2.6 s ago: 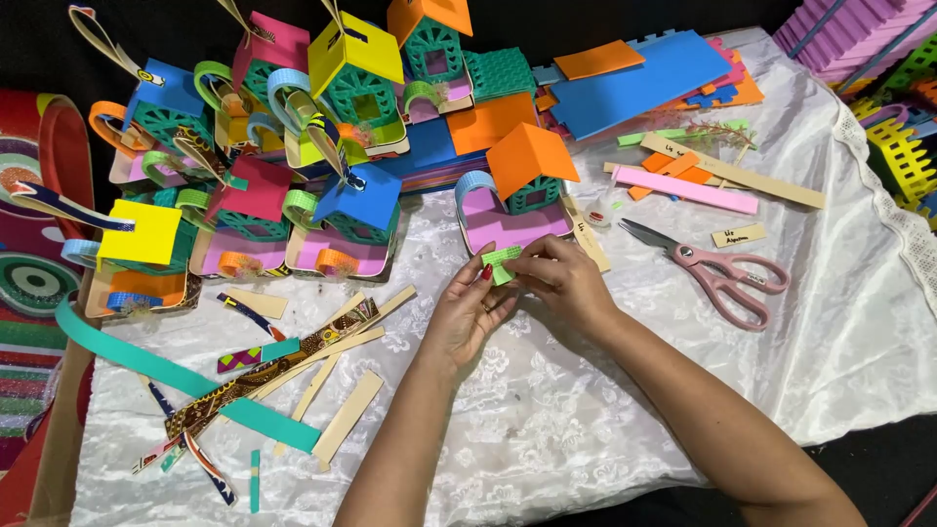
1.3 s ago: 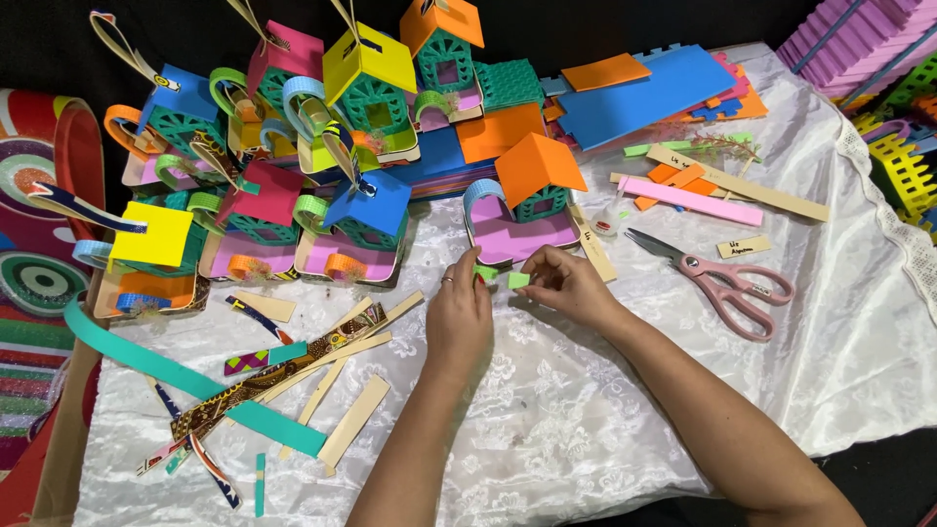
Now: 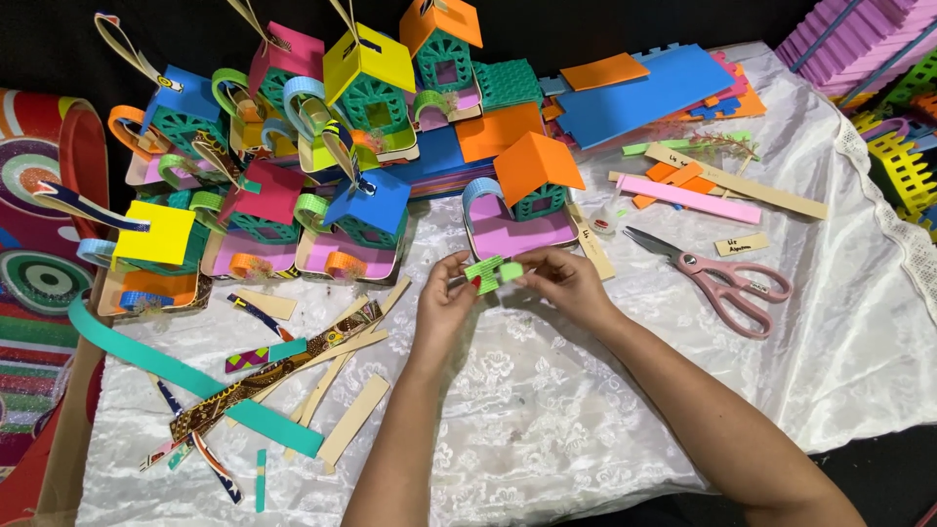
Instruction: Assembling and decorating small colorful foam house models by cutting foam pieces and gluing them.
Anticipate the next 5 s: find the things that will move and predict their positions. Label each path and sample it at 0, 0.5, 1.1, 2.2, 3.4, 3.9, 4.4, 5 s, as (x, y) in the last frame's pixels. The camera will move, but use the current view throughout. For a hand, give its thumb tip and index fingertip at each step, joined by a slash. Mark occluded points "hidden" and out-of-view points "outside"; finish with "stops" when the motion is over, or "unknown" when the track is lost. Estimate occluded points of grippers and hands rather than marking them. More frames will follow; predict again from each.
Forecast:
small green foam square: (511, 271) (511, 292) (511, 320) (514, 273) (505, 277) hidden hidden hidden
left hand: (477, 287)/(467, 255) (492, 283)/(486, 256) (473, 290)/(485, 271) (486, 278)/(492, 257) (492, 286)/(492, 259) (501, 284)/(492, 267) (504, 277)/(495, 260) (502, 281)/(495, 271)
right hand: (517, 280)/(516, 257) (505, 290)/(503, 268) (524, 331)/(517, 318) (515, 285)/(515, 263) (502, 287)/(507, 270) (506, 289)/(508, 273) (510, 287)/(503, 270) (509, 277)/(508, 260)

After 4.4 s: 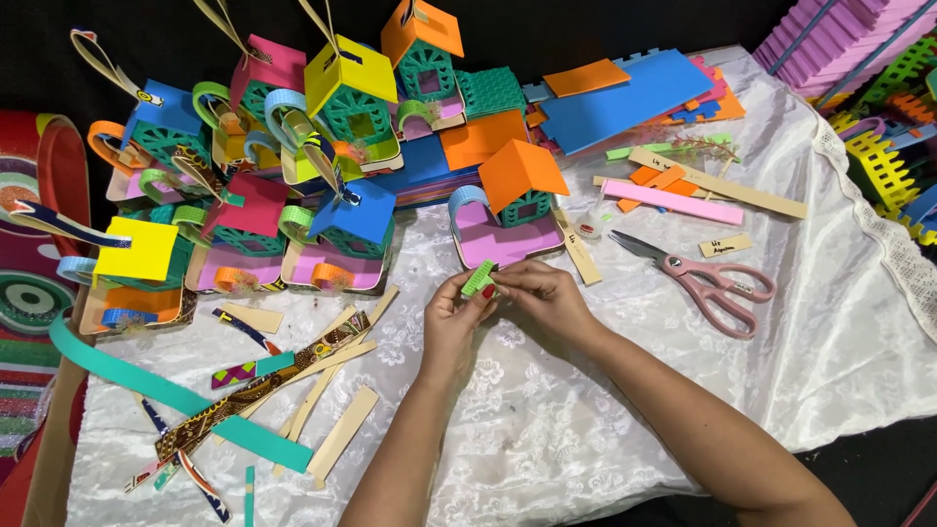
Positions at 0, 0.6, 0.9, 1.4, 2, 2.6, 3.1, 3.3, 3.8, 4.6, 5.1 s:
notched green textured foam piece: (477, 280) (486, 270) (485, 270) (480, 272) (482, 278) (481, 272) (475, 271) stops
small green foam square: hidden hidden hidden hidden hidden (508, 269) (521, 326) stops
pink-handled scissors: (684, 268) (684, 268) (684, 268) (684, 268) (684, 268) (684, 268) (681, 270) (682, 271) (683, 289) (540, 311) (537, 314)
left hand: (490, 283)/(481, 266) (489, 286)/(482, 277) (487, 286)/(480, 276) (484, 283)/(476, 276) (485, 287)/(474, 270) (481, 288)/(471, 260) (477, 295)/(466, 261) (477, 292)/(467, 260) (471, 288)/(463, 262) (464, 280)/(449, 267) (470, 282)/(457, 268)
right hand: (497, 293)/(489, 276) (495, 282)/(494, 266) (495, 280)/(495, 264) (493, 285)/(493, 270) (503, 290)/(496, 278) (515, 288)/(515, 268) (683, 285)/(703, 283) (705, 296)/(716, 272) (727, 331)/(699, 305) (553, 362)/(554, 316) (550, 363)/(550, 318)

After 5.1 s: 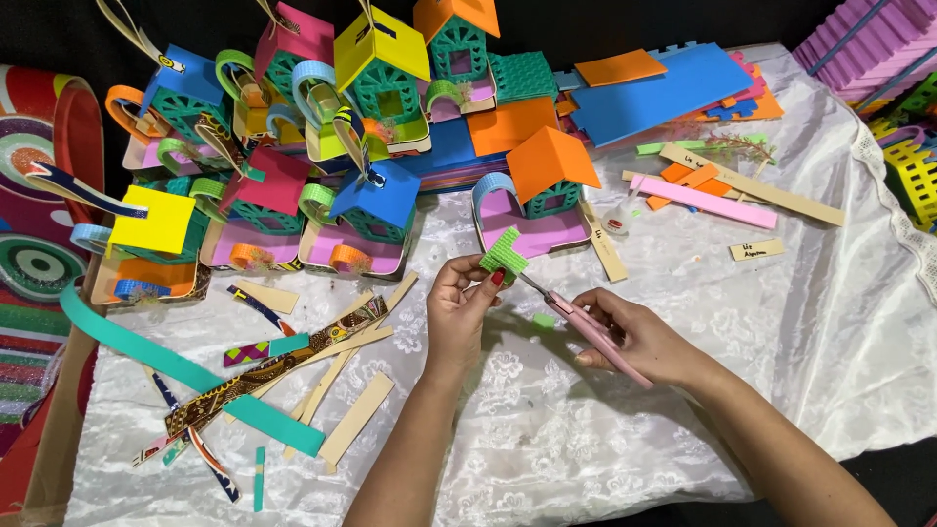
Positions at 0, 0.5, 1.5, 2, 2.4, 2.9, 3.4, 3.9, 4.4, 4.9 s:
notched green textured foam piece: (504, 256) (504, 256) (505, 255) (505, 255) (504, 254) (485, 262) (508, 266) (508, 266) (512, 271) (513, 273)
left hand: (497, 273)/(483, 259) (499, 272)/(483, 259) (496, 270)/(469, 269) (497, 270)/(471, 268) (497, 270)/(474, 266) (470, 261)/(454, 244) (495, 277)/(454, 239) (497, 282)/(464, 260) stops

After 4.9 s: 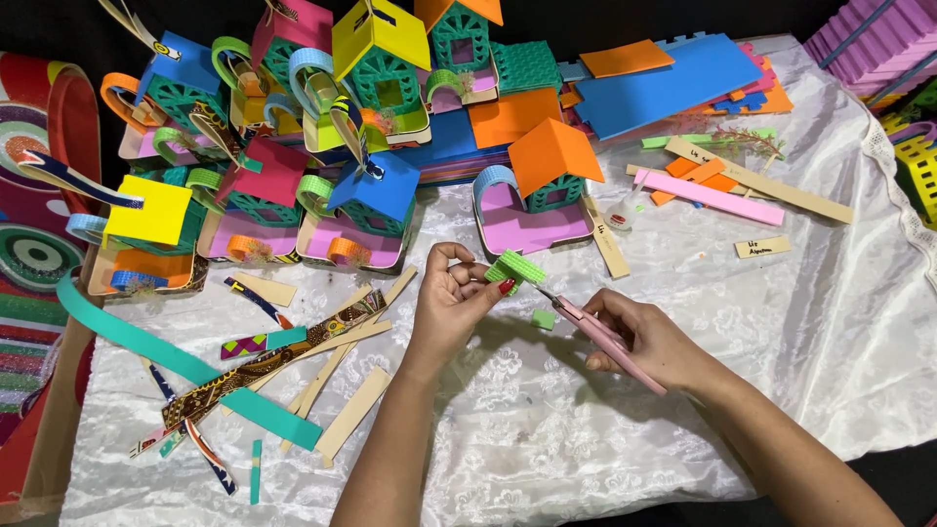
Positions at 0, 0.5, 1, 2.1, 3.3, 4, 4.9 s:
notched green textured foam piece: (514, 269) (514, 271) (483, 250) (461, 257) hidden (296, 321) (296, 321)
small green foam square: (543, 318) (543, 318) (543, 318) (526, 344) (515, 348) (513, 338) (521, 327)
pink-handled scissors: (577, 316) (578, 317) (627, 300) (644, 299) stops
long brown patterned strip with beige back: (274, 359) (274, 359) (274, 359) (274, 359) (295, 372) (268, 400) (268, 400)
left hand: (500, 285)/(463, 260) (502, 288)/(467, 263) (479, 270)/(472, 250) (451, 270)/(449, 260) (326, 317)/(338, 299) (450, 341)/(472, 330) (274, 303)/(289, 281)
right hand: (577, 368)/(583, 325) (578, 368)/(584, 327) (655, 331)/(645, 285) (536, 342)/(531, 338) (515, 361)/(510, 342) (514, 341)/(508, 332) (528, 323)/(519, 315)

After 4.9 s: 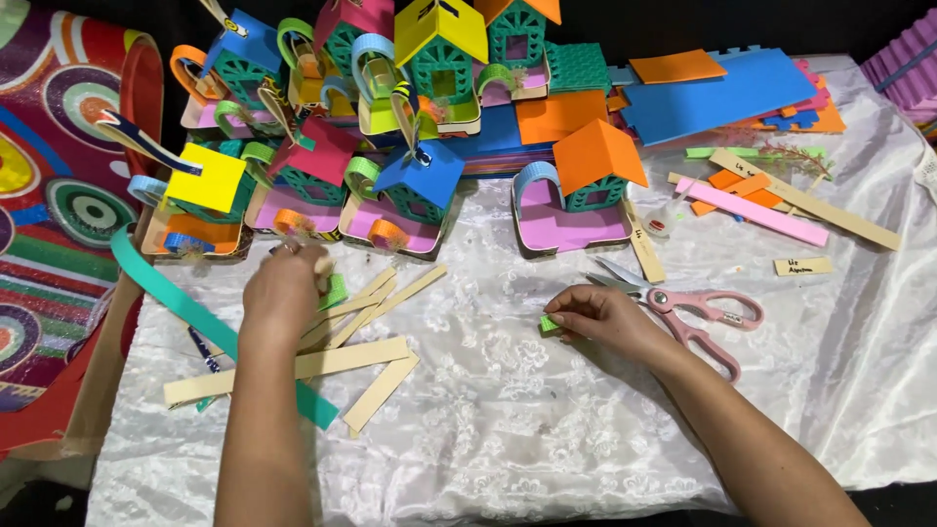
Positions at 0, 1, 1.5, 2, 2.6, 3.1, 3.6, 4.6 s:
small green foam square: (549, 324) (567, 348) stops
small green foam square with dark mark: hidden (587, 297) (645, 280) (736, 248) stops
short plain beige foam rectangle: (322, 265) (539, 316) (551, 331) (554, 331) (553, 320) (550, 323) (539, 319) (535, 322)
small beige tag with handwriting: (802, 265) (802, 265) (802, 265) (802, 265) (802, 265) (786, 276) (800, 263) (540, 313)
left hand: (311, 278)/(326, 258) (528, 315)/(532, 284) (532, 331)/(543, 298) (533, 328)/(544, 291) (532, 332)/(532, 282) (531, 326)/(527, 276) (518, 321)/(527, 278) (522, 324)/(526, 277)
right hand: (557, 319)/(549, 311) (586, 312)/(590, 294) (659, 289)/(647, 276) (751, 252)/(742, 243) (805, 241)/(790, 242) (788, 285)/(789, 274) (803, 283)/(808, 268) (568, 306)/(560, 289)

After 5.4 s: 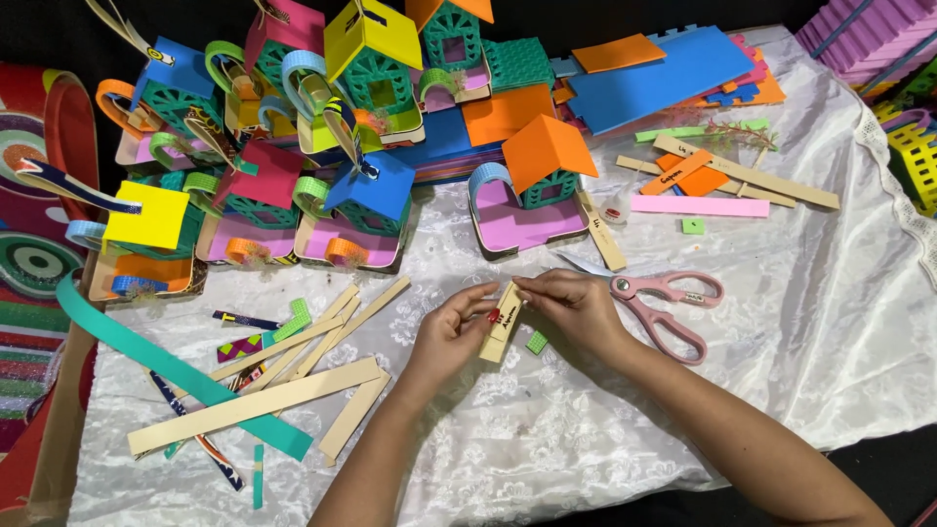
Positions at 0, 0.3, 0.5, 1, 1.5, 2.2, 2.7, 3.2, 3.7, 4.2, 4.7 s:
short plain beige foam rectangle: (498, 328) (500, 333) (500, 333) (495, 328) (488, 317) (489, 312) (493, 312) (493, 302) (483, 296) (483, 301) (470, 298)
small beige tag with handwriting: (505, 312) (506, 318) (507, 320) (503, 317) (497, 305) (498, 294) (501, 296) (495, 289) (479, 285) (483, 292) (469, 288)
long beige strip with handwriting: (747, 171) (747, 171) (747, 171) (747, 171) (747, 171) (730, 165) (729, 150) stops
thin wooden stick: (744, 186) (744, 186) (744, 186) (744, 186) (744, 186) hidden hidden hidden (496, 298) (722, 199) (716, 189)
left hand: (487, 327)/(493, 286) (490, 331)/(493, 292) (497, 335)/(509, 312) (492, 330)/(505, 310) (482, 322)/(492, 295) (484, 318)/(489, 291) (486, 319)/(492, 293) (490, 312)/(486, 285) (480, 308)/(469, 283) (482, 312)/(479, 287) (469, 308)/(465, 281)
right hand: (520, 299)/(513, 284) (518, 302)/(509, 287) (518, 303)/(510, 287) (546, 296)/(534, 275) (654, 349)/(669, 304) (745, 161)/(786, 188) (773, 163)/(790, 173) (655, 196)/(656, 181) (493, 287)/(496, 272) (723, 177)/(727, 173) (635, 340)/(642, 282)

